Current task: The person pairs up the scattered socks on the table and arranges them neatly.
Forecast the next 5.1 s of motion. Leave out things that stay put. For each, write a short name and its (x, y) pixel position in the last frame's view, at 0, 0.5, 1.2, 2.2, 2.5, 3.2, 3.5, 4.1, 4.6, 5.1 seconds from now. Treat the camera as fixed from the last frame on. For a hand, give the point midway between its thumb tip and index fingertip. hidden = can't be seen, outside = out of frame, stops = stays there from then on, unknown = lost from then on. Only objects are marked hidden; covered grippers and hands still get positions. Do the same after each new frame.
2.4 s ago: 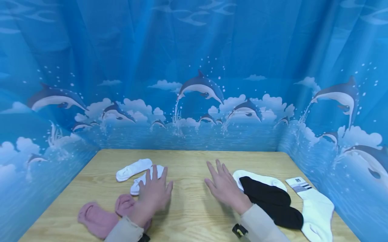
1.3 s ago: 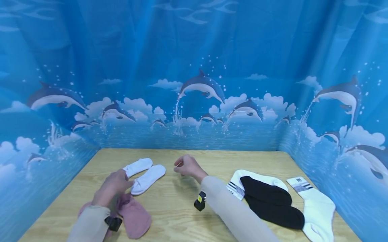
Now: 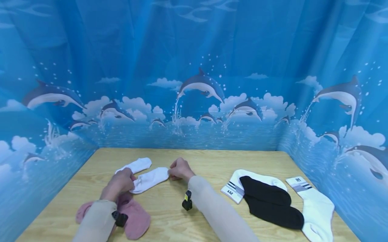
white ankle sock: (150, 179) (153, 179) (160, 171) (181, 165) (185, 162) (191, 160) (192, 159) (196, 158) (196, 160) (195, 161)
left hand: (131, 185) (135, 181) (143, 173) (164, 166) (168, 162) (175, 159) (178, 158) (180, 156) (180, 158) (180, 159)
right hand: (168, 171) (168, 173) (177, 169) (196, 163) (200, 161) (205, 158) (207, 159) (210, 157) stops

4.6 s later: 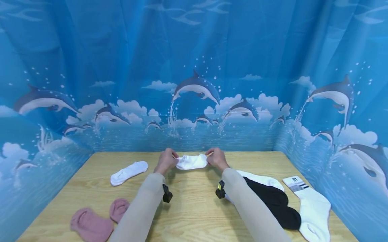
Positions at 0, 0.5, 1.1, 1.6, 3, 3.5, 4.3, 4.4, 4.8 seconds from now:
left hand: (177, 161) (177, 162) (177, 163) (177, 165) (177, 166) (176, 164) (161, 159) (156, 160) (135, 164)
right hand: (208, 159) (207, 161) (208, 162) (210, 164) (210, 167) (210, 164) (189, 159) (186, 159) (173, 161)

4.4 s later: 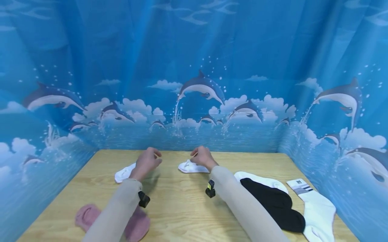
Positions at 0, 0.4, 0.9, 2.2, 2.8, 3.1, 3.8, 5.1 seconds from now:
white ankle sock: (127, 173) (127, 173) (127, 173) (140, 173) (144, 173) (148, 174) (166, 163) (190, 160)
left hand: (160, 159) (139, 162) (122, 168) (121, 177) (125, 177) (129, 175) (148, 163) (173, 160)
right hand: (190, 159) (176, 161) (169, 162) (161, 169) (161, 170) (163, 171) (180, 162) (199, 157)

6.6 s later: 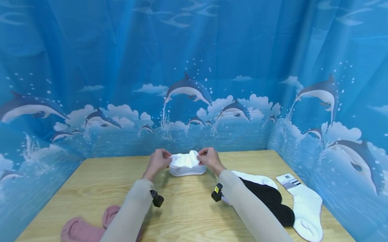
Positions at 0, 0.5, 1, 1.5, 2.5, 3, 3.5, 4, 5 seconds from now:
white ankle sock: (185, 160) (187, 161) (188, 163) (189, 165) (188, 166) stops
left hand: (170, 159) (173, 159) (174, 162) (175, 163) (173, 165) (172, 165) (178, 161) (181, 167) (181, 167)
right hand: (197, 157) (199, 158) (201, 161) (202, 162) (203, 165) (203, 165) (198, 163) (197, 167) (197, 169)

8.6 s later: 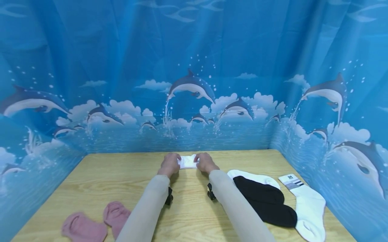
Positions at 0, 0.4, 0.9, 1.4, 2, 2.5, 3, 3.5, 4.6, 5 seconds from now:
pink ankle sock: (118, 216) (118, 216) (118, 216) (118, 216) (118, 216) (118, 216) (118, 216) (118, 216) (126, 224) (135, 218)
left hand: (178, 164) (179, 164) (179, 164) (176, 161) (158, 178) (137, 188) (118, 195) (115, 200) (118, 202) (122, 199)
right hand: (196, 165) (196, 165) (196, 165) (191, 162) (169, 188) (151, 208) (141, 221) (140, 225) (141, 229) (147, 220)

